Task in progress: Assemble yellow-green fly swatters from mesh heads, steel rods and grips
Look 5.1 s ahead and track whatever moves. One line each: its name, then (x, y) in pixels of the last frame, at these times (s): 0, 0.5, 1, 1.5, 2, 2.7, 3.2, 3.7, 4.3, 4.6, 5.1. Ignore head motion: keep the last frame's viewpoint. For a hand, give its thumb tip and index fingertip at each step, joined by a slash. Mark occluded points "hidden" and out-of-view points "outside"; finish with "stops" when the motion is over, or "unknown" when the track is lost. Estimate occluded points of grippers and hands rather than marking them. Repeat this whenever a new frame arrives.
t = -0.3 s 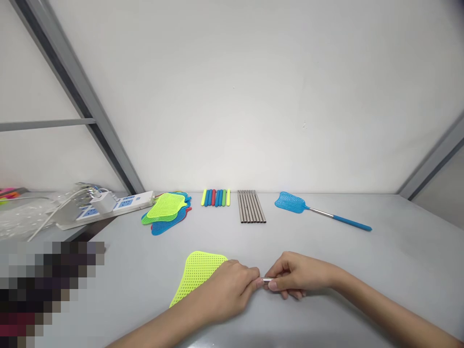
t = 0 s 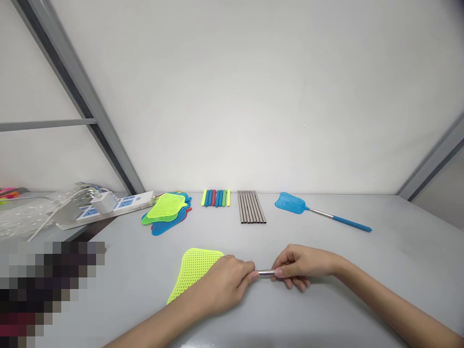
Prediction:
yellow-green mesh swatter head: (196, 272) (195, 269) (195, 270) (193, 279) (195, 278) (190, 264) (197, 283) (197, 272) (197, 268) (196, 267) (196, 272)
steel rod with yellow-green grip: (284, 273) (283, 271) (282, 272) (283, 289) (285, 290) (280, 260) (280, 256) (281, 256) (285, 268) (284, 268) (280, 246)
left hand: (257, 274)/(248, 285) (255, 271)/(245, 285) (255, 271)/(246, 283) (257, 292)/(249, 301) (260, 291)/(253, 299) (251, 263)/(241, 273) (247, 268)/(235, 278) (244, 266)/(232, 276) (247, 274)/(235, 284) (247, 273)/(236, 282) (244, 259)/(231, 271)
right hand: (277, 276)/(279, 287) (275, 271)/(276, 283) (273, 272)/(280, 284) (274, 286)/(285, 307) (273, 284)/(281, 307) (279, 264)/(280, 269) (283, 258)/(288, 266) (282, 257)/(295, 265) (282, 262)/(299, 277) (279, 260)/(291, 282) (287, 250)/(290, 258)

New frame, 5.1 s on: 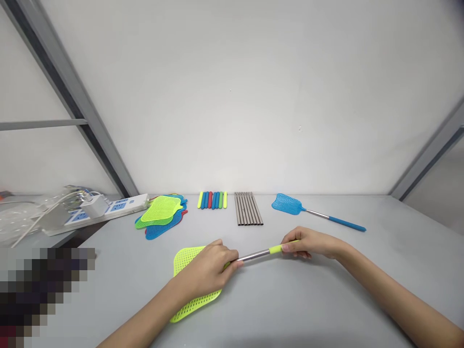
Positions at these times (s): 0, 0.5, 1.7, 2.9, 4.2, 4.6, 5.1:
yellow-green mesh swatter head: (192, 277) (193, 293) (193, 285) (192, 280) (201, 295) (200, 288) (200, 277)
steel rod with yellow-green grip: (278, 248) (277, 256) (277, 263) (276, 269) (277, 262) (278, 265) (281, 275)
left hand: (241, 263)/(228, 275) (243, 272)/(230, 283) (245, 274)/(232, 284) (245, 279)/(232, 290) (246, 274)/(235, 286) (246, 276)/(236, 289) (248, 283)/(240, 294)
right hand: (284, 252)/(287, 260) (281, 254)/(287, 266) (278, 261)/(290, 276) (275, 268)/(287, 282) (280, 264)/(283, 270) (277, 265)/(284, 276) (276, 272)/(290, 289)

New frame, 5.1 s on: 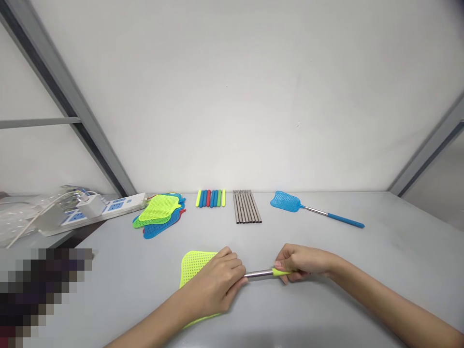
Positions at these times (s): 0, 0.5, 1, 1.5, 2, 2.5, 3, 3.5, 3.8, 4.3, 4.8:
yellow-green mesh swatter head: (198, 276) (205, 287) (197, 281) (196, 276) (195, 272) (194, 268) (197, 270) (197, 263) (198, 259) (218, 249) (220, 243)
steel rod with yellow-green grip: (279, 273) (280, 274) (274, 253) (273, 255) (273, 258) (274, 261) (274, 258) (273, 253) (273, 252) (276, 240) (276, 236)
left hand: (246, 281)/(239, 292) (251, 283)/(240, 292) (239, 265)/(230, 275) (235, 267)/(227, 277) (236, 268)/(229, 279) (240, 270)/(230, 279) (243, 269)/(235, 276) (242, 262)/(233, 264) (242, 260)/(235, 260) (224, 231)/(228, 222) (212, 226)/(221, 223)
right hand: (274, 270)/(288, 287) (276, 275)/(282, 290) (278, 253)/(281, 260) (276, 255)/(282, 266) (273, 254)/(282, 271) (273, 256)/(285, 273) (274, 253)/(283, 272) (272, 245)/(283, 264) (272, 244)/(281, 264) (276, 230)/(288, 250) (279, 234)/(293, 245)

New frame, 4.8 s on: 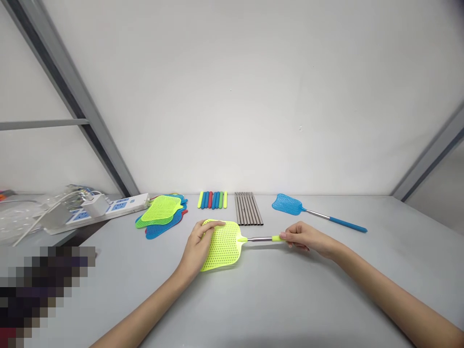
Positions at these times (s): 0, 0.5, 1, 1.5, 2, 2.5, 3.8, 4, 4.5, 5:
yellow-green mesh swatter head: (221, 245) (223, 253) (224, 257) (224, 257) (223, 251) (224, 251) (221, 255) (218, 245) (219, 246) (219, 236)
left hand: (213, 227)/(223, 225) (225, 235)/(225, 232) (232, 244)/(230, 238) (232, 246)/(230, 237) (219, 236)/(219, 222) (223, 239)/(229, 241) (218, 239)/(222, 244) (210, 232)/(214, 237) (211, 229)/(213, 232) (208, 223)/(208, 217)
right hand: (281, 236)/(294, 248) (281, 240)/(290, 252) (280, 242)/(288, 254) (279, 242)/(288, 254) (279, 238)/(285, 251) (280, 237)/(287, 251) (277, 242)/(284, 253) (275, 237)/(280, 251) (277, 238)/(280, 251) (278, 237)/(280, 245)

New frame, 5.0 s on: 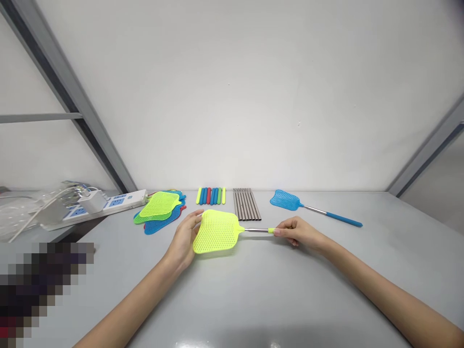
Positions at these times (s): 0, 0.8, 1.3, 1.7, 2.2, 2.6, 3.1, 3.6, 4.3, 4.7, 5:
yellow-green mesh swatter head: (218, 231) (216, 226) (224, 235) (226, 239) (226, 236) (224, 236) (229, 242) (221, 234) (275, 183) (286, 191) (285, 199)
steel rod with yellow-green grip: (274, 230) (274, 255) (285, 258) (291, 263) (294, 275) (289, 269) (294, 275) (281, 258) (310, 208) (324, 207) (323, 210)
left hand: (206, 219)/(206, 213) (234, 232)/(244, 229) (244, 242)/(254, 236) (248, 251)/(257, 241) (251, 252)/(261, 243) (250, 248)/(258, 243) (256, 260)/(267, 250) (241, 240)/(252, 238) (242, 240)/(245, 231) (244, 243)/(247, 234) (245, 243)/(249, 236)
right hand: (275, 231)/(278, 239) (263, 252)/(268, 266) (263, 247)/(268, 265) (267, 252)/(274, 272) (266, 255)/(268, 275) (262, 255)/(260, 267) (266, 258)/(267, 276) (273, 260)/(278, 265) (305, 203)/(302, 210) (320, 203)/(319, 210) (318, 205)/(318, 211)

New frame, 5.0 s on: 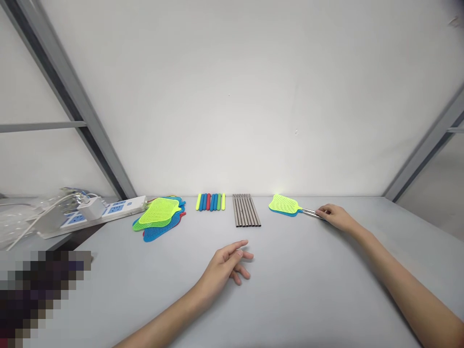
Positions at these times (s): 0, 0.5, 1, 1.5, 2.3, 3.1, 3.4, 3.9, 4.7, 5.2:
bare steel rod: (255, 210) (255, 210) (255, 210) (255, 210) (262, 207) (265, 206) (274, 211) (280, 214) stops
left hand: (245, 249)/(249, 242) (246, 251)/(252, 248) (243, 228)/(247, 228) (257, 225)/(252, 208) (254, 223)/(256, 213) (240, 209)/(238, 202) (239, 211)/(236, 203) (238, 217)/(234, 208) (237, 216)/(235, 208) (229, 213)/(229, 210)
right hand: (317, 210)/(317, 216) (313, 206)/(311, 210) (276, 227)/(270, 229) (283, 216)/(270, 218) (283, 217)/(278, 215) (285, 216)/(281, 215) (293, 215)/(294, 219) (298, 213)/(299, 219) (295, 230)/(300, 232) (292, 224)/(301, 233)

